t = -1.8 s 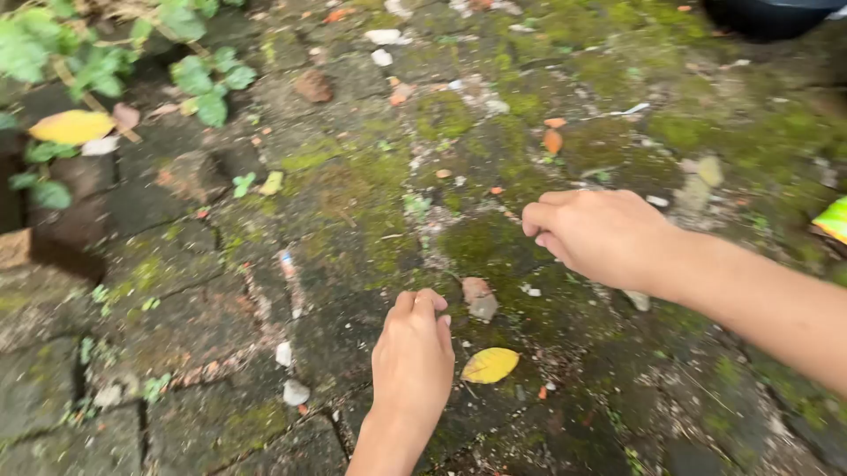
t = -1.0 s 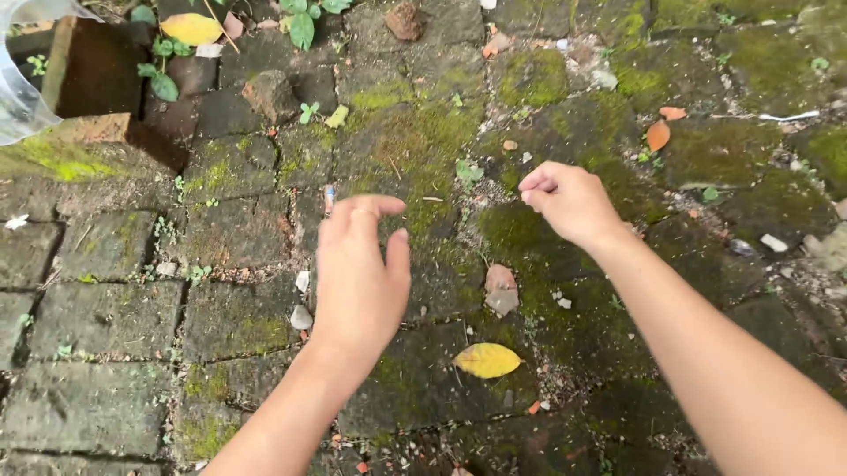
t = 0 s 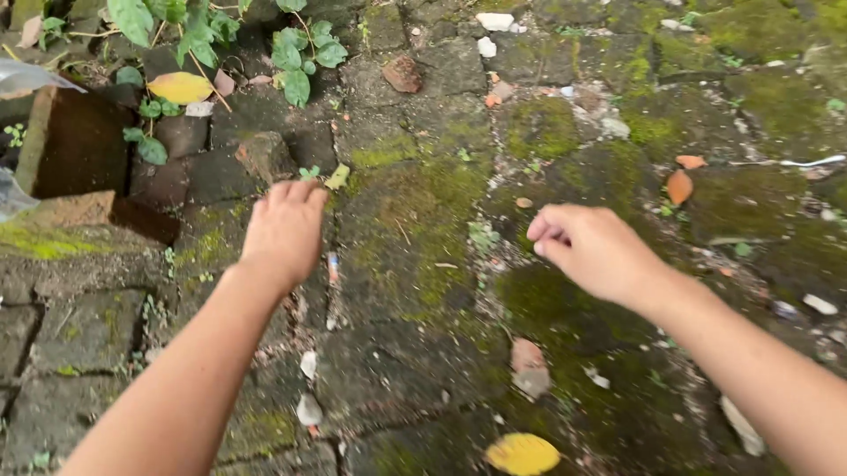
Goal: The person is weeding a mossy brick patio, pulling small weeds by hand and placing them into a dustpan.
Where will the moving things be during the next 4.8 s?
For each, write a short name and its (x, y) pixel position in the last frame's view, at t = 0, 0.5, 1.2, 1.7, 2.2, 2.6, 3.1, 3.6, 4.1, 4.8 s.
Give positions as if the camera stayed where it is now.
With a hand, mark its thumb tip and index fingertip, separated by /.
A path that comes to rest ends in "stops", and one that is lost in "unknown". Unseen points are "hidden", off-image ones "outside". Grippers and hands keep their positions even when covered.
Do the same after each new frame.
broad-leaved weed with long root: (310, 173) (313, 173) (318, 173) (320, 189) (311, 183) (320, 152) (355, 183) (421, 176) (548, 215) (516, 321)
bunch of small-leaved weeds: (483, 238) (483, 238) (507, 236) (526, 245) (490, 249) (501, 255) (519, 260) (505, 220) (668, 269) (792, 406)
left hand: (298, 223)/(314, 191) (319, 197)/(309, 177) (319, 188)/(318, 169) (326, 202)/(323, 181) (305, 182)/(307, 180) (303, 155)/(303, 160) (339, 187)/(345, 190) (407, 177)/(407, 177) (525, 228)/(525, 221) (508, 329)/(503, 313)
right hand: (539, 246)/(535, 238) (490, 257)/(505, 210) (509, 240)/(514, 241) (519, 251)/(528, 249) (489, 257)/(494, 251) (495, 259)/(498, 253) (518, 264)/(514, 260) (505, 217)/(501, 214) (663, 287)/(669, 250) (813, 426)/(811, 369)

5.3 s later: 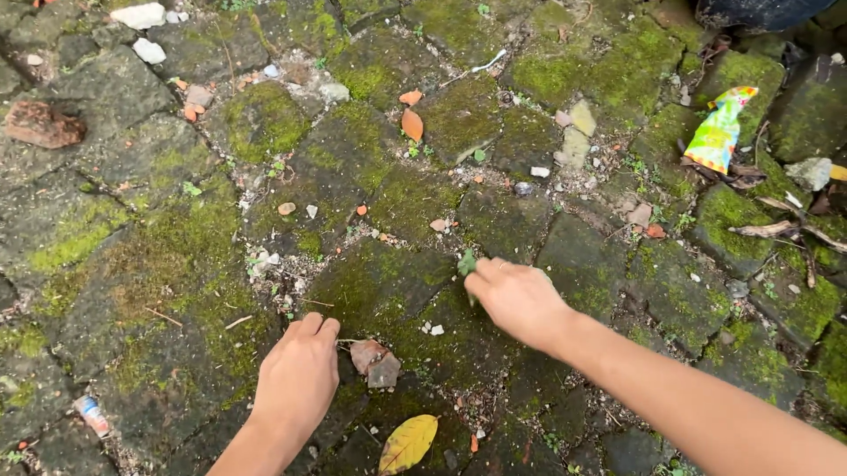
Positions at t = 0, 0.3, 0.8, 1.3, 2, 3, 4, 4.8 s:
broad-leaved weed with long root: (341, 341) (342, 347) (279, 233) (408, 232) (645, 220) outside outside hidden
bunch of small-leaved weeds: (467, 263) (469, 262) (512, 244) (543, 245) (656, 262) outside outside hidden
left hand: (329, 346)/(332, 331) (327, 352)/(331, 333) (287, 240)/(270, 251) (424, 251)/(407, 247) (655, 236)/(643, 241) outside outside (827, 126)/(827, 114)
right hand: (488, 296)/(481, 288) (482, 316)/(472, 287) (522, 265)/(514, 260) (552, 276)/(545, 272) (659, 264)/(639, 263) outside outside outside

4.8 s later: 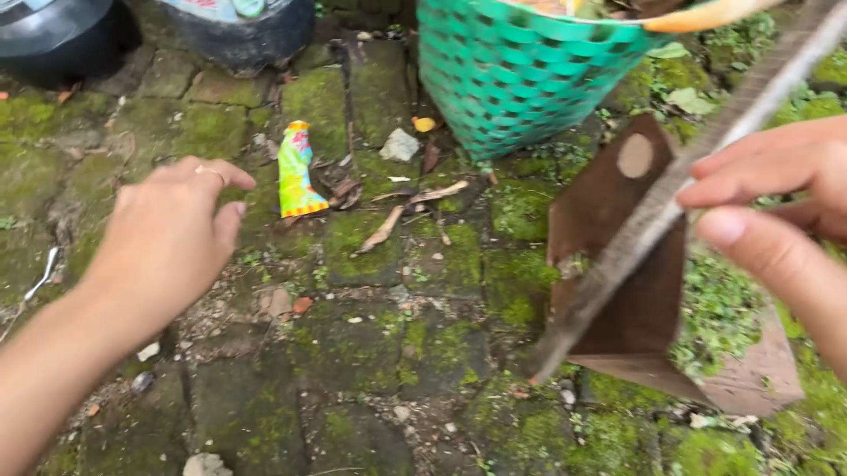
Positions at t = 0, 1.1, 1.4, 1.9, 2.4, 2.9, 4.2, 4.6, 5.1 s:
tiny green weed sprig: (251, 260) (251, 260) (267, 250) (329, 255) (432, 263) hidden hidden hidden hidden
left hand: (235, 212)/(242, 191) (252, 255)/(257, 246) (258, 259)/(258, 255) (311, 263)/(307, 261) (434, 267)/(428, 263) (581, 270)/(574, 262) outside outside outside
right hand: (721, 220)/(713, 187) (398, 280)/(394, 248) (421, 291)/(418, 258) (428, 302)/(422, 268) (500, 300)/(495, 257) (616, 281)/(619, 261) outside outside outside

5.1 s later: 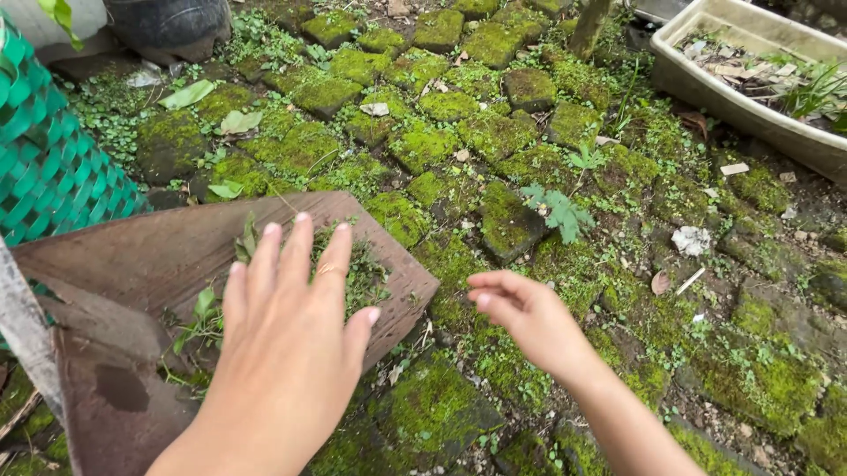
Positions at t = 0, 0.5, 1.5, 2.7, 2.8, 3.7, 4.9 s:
left hand: (366, 312)/(332, 230) (345, 309)/(311, 220) (173, 56)/(174, 16) (195, 128)/(201, 98) (208, 126)/(206, 92) (204, 120)/(191, 139) (216, 234)/(197, 214)
right hand: (479, 301)/(470, 284) (489, 297)/(476, 281) (324, 190)/(321, 174) (314, 148)/(321, 149) (332, 143)/(334, 147) (355, 168)/(358, 167) (223, 162)/(227, 163)

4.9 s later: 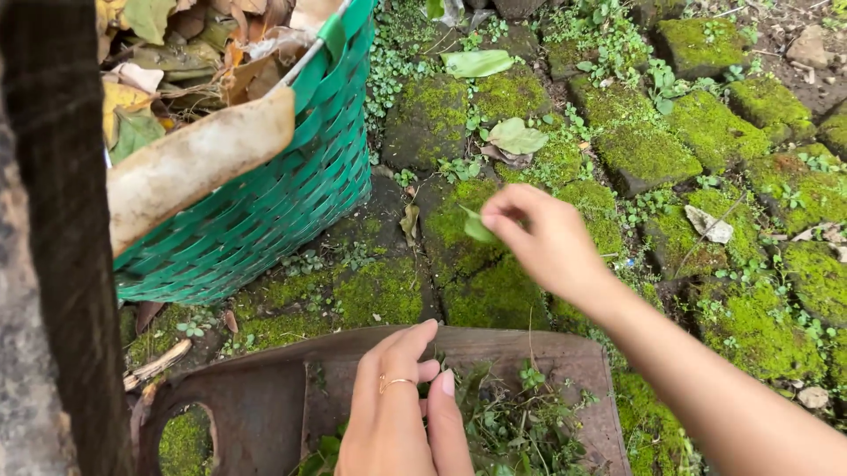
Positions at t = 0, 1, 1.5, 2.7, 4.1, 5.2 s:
small green weed tuft: (459, 169) (459, 169) (471, 130) (466, 148) hidden hidden
left hand: (435, 378)/(427, 326) (415, 373)/(389, 328) (403, 390)/(403, 344) (448, 401)/(441, 368) (625, 345)/(619, 295) (590, 359)/(587, 314)
right hand: (488, 220)/(489, 220) (443, 174)/(466, 167) (465, 166)/(477, 163) (463, 146)/(476, 153) (641, 215)/(663, 200) (645, 204)/(651, 210)

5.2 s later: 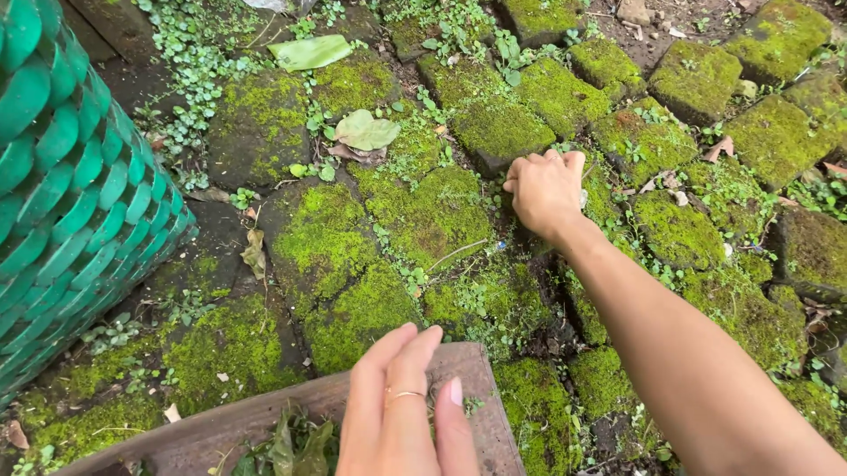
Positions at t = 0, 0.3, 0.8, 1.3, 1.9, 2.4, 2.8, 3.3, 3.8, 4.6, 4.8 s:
left hand: (440, 386)/(429, 336) (445, 388)/(431, 337) (451, 346)/(442, 290) (478, 352)/(468, 299) (473, 363)/(467, 316) (471, 371)/(463, 321) (575, 333)/(561, 282) (595, 286)/(590, 246) (499, 289)/(490, 291) (450, 301)/(451, 303) (456, 311)/(447, 293)
right hand: (509, 181)/(516, 186) (515, 182)/(520, 190) (486, 257)/(490, 263) (576, 276)/(563, 262) (633, 224)/(632, 225) (645, 232)/(640, 234) (634, 240)/(635, 239) (654, 243)/(659, 244) outside (599, 442)/(582, 394) (602, 439)/(579, 384)

